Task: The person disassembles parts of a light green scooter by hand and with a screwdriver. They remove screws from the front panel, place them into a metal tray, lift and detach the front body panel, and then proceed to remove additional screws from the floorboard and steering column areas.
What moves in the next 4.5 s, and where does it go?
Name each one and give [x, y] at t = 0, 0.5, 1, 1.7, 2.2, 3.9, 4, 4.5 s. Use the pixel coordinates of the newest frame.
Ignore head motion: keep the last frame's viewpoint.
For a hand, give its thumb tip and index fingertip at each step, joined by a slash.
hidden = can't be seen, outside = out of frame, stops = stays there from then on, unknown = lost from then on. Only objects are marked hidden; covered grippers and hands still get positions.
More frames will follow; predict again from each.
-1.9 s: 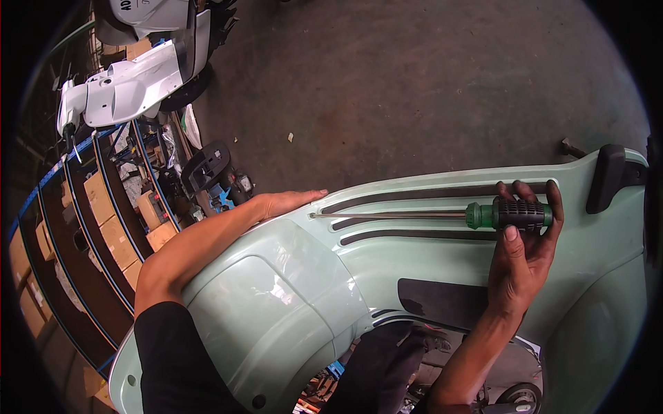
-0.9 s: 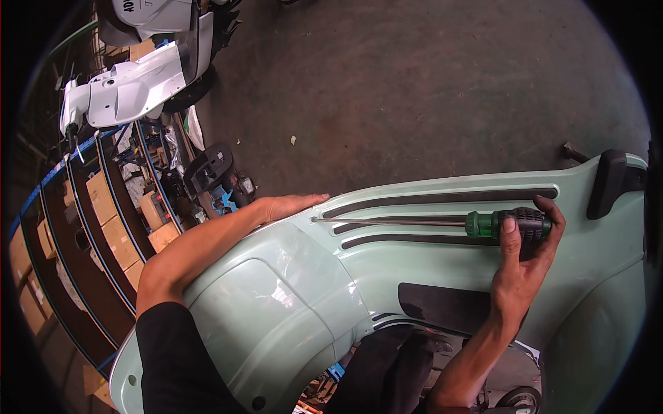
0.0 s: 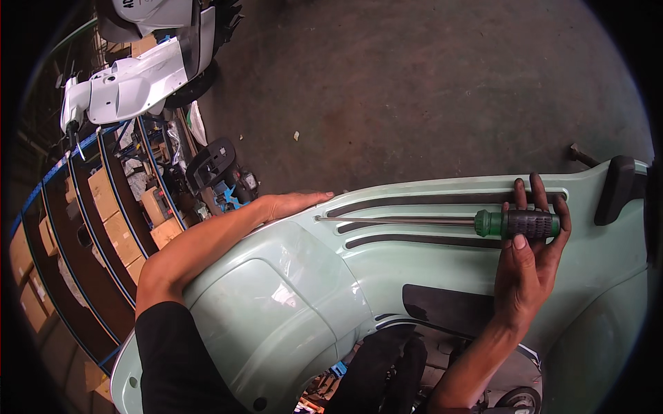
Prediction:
left hand: [334, 193]/[337, 208] [335, 192]/[336, 204] [335, 193]/[337, 204] [323, 196]/[331, 208] [321, 197]/[332, 208] [508, 236]/[508, 207] [515, 234]/[522, 195] [489, 229]/[488, 190]
right hand: [524, 225]/[551, 199] [532, 224]/[561, 195] [528, 223]/[559, 193] [507, 225]/[528, 206] [511, 212]/[524, 215] [590, 242]/[555, 158] [591, 240]/[558, 158] [518, 223]/[519, 192]

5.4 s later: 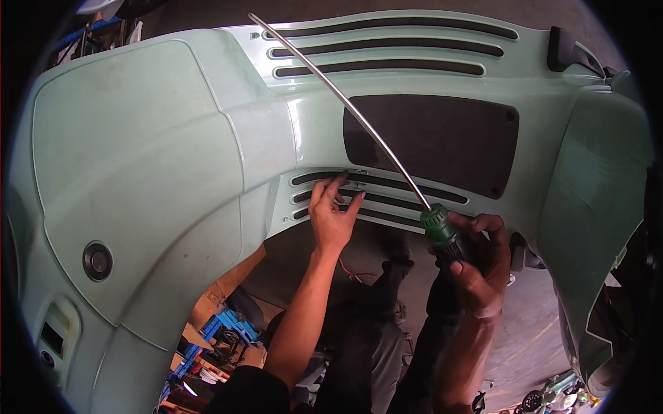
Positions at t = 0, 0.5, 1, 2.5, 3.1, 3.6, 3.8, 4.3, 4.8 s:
long screwdriver with green and black handle: [387, 151] [451, 207] [469, 222] [428, 260] [425, 279] outside outside outside outside
small silver screw: hidden hidden hidden [284, 233] [271, 252] [162, 366] [154, 377] [140, 375] [144, 381]
left hand: [359, 193]/[347, 175] [340, 172]/[335, 174] [342, 186]/[337, 185] [284, 237]/[285, 234] [273, 256]/[271, 253] [166, 360]/[154, 371] [159, 373]/[145, 381] [148, 369]/[132, 377] [150, 372]/[138, 384]
right hand: [459, 268]/[474, 223] [491, 339]/[491, 306] [489, 347]/[483, 296] [493, 310]/[489, 283] [498, 326]/[497, 306] outside outside outside unknown

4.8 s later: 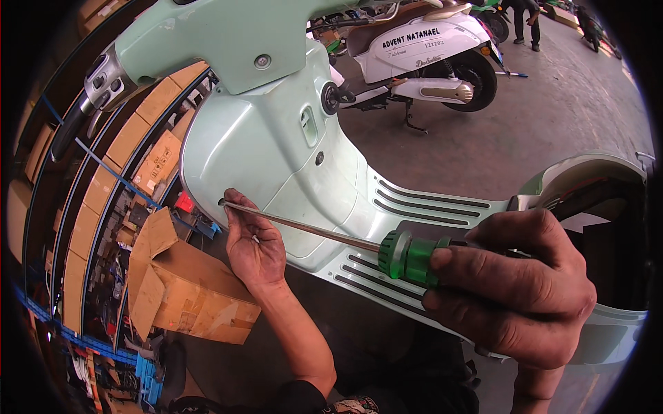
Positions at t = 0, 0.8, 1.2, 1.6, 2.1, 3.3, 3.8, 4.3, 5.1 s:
long screwdriver with green and black handle: [373, 247] [356, 213] [361, 215] [386, 207] [377, 205] [377, 195] [363, 203] [485, 292] [488, 283]
small silver screw: [222, 202] [223, 206] [229, 201] [244, 198] [237, 199] [239, 196] [223, 203] hidden hidden
left hand: [228, 210]/[230, 192] [262, 203]/[286, 191] [265, 200]/[292, 189] [268, 212]/[197, 198] [257, 203]/[203, 190] [254, 200]/[198, 188] [245, 214]/[212, 211] [411, 304]/[415, 301] [385, 252]/[388, 242]
right hand: [451, 307]/[454, 288] [516, 221]/[514, 160] [496, 225]/[489, 198] [507, 237]/[484, 212] [490, 245]/[470, 222] [482, 236]/[432, 210] [470, 246]/[450, 191] [560, 313]/[548, 282] [546, 306]/[539, 280]

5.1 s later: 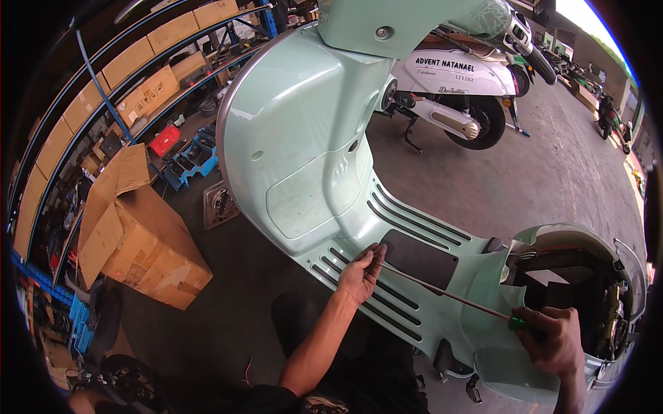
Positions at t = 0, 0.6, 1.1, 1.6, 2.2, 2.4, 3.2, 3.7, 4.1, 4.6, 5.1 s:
long screwdriver with green and black handle: [477, 305] [480, 299] [475, 307] [534, 202] [499, 129] [491, 124] [488, 114] [493, 110] [491, 109] [490, 113] [494, 123]
small silver screw: hidden [376, 245] [361, 223] [419, 114] [385, 66] [381, 65] [381, 66] [381, 66] [382, 66] [385, 67] [381, 64]
left hand: [369, 255]/[374, 245] [369, 240]/[366, 231] [356, 223]/[357, 204] [416, 115]/[425, 102] [387, 74]/[394, 63] [382, 71]/[391, 61] [384, 72]/[388, 61] [384, 73]/[387, 61] [384, 73]/[386, 60] [394, 76]/[398, 66] [378, 75]/[390, 65]
right hand: [521, 334]/[521, 312] [520, 329]/[522, 308] [519, 357]/[529, 328] [587, 264]/[598, 229] [536, 167]/[542, 146] [528, 162]/[533, 142] [525, 153]/[530, 129] [529, 149]/[535, 119] [528, 146]/[534, 120] [524, 143]/[532, 130] [515, 160]/[520, 137]

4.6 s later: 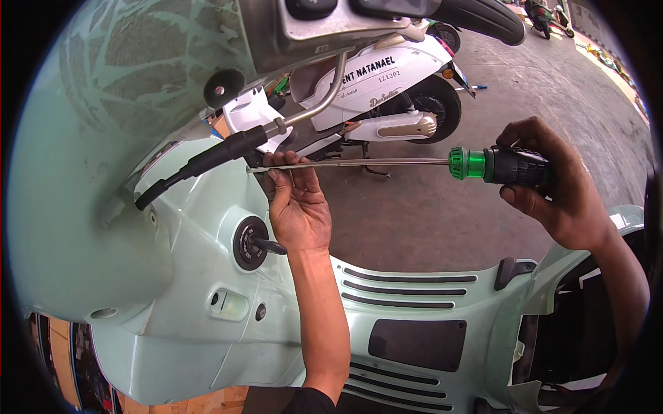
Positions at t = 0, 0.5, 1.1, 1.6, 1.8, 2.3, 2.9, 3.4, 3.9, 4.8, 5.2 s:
long screwdriver with green and black handle: [423, 161] [437, 174] [455, 162] [459, 137] [460, 135] [462, 126] [457, 119] [454, 122] [455, 133] [463, 129] [471, 130]
small silver screw: [250, 171] [240, 173] [245, 172] [237, 175] [240, 174] [235, 176] [236, 177] [228, 179] [239, 174] [235, 178] [235, 178]
left hand: [267, 175]/[266, 154] [248, 187]/[253, 164] [247, 188]/[253, 168] [243, 188]/[246, 167] [245, 188]/[247, 167] [240, 189]/[242, 168] [242, 186]/[241, 167] [231, 192]/[231, 169] [245, 186]/[246, 166] [239, 189]/[249, 158] [232, 187]/[237, 159]
right hand: [502, 194]/[506, 145] [494, 210]/[490, 166] [495, 206]/[487, 157] [501, 179]/[487, 139] [500, 180]/[484, 139] [503, 176]/[486, 132] [495, 168]/[483, 125] [490, 165]/[479, 124] [494, 171]/[484, 130] [512, 175]/[500, 130] [514, 171]/[506, 122]

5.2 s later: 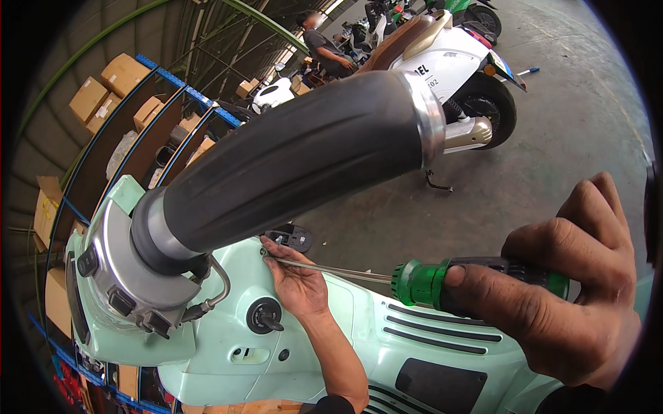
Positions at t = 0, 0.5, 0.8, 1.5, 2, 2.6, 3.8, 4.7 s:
long screwdriver with green and black handle: [399, 282] [423, 275] [442, 248] [433, 275] outside outside [273, 334] [290, 309]
left hand: [262, 259]/[262, 237] [275, 261]/[277, 236] [276, 261]/[275, 238] [299, 274]/[297, 259] outside outside [270, 334]/[276, 335] [285, 312]/[290, 313]
right hand: [476, 315]/[452, 274] [508, 310]/[509, 254] [513, 299]/[524, 216] [519, 313]/[525, 240] outside outside [324, 271]/[327, 274] [310, 270]/[314, 271]

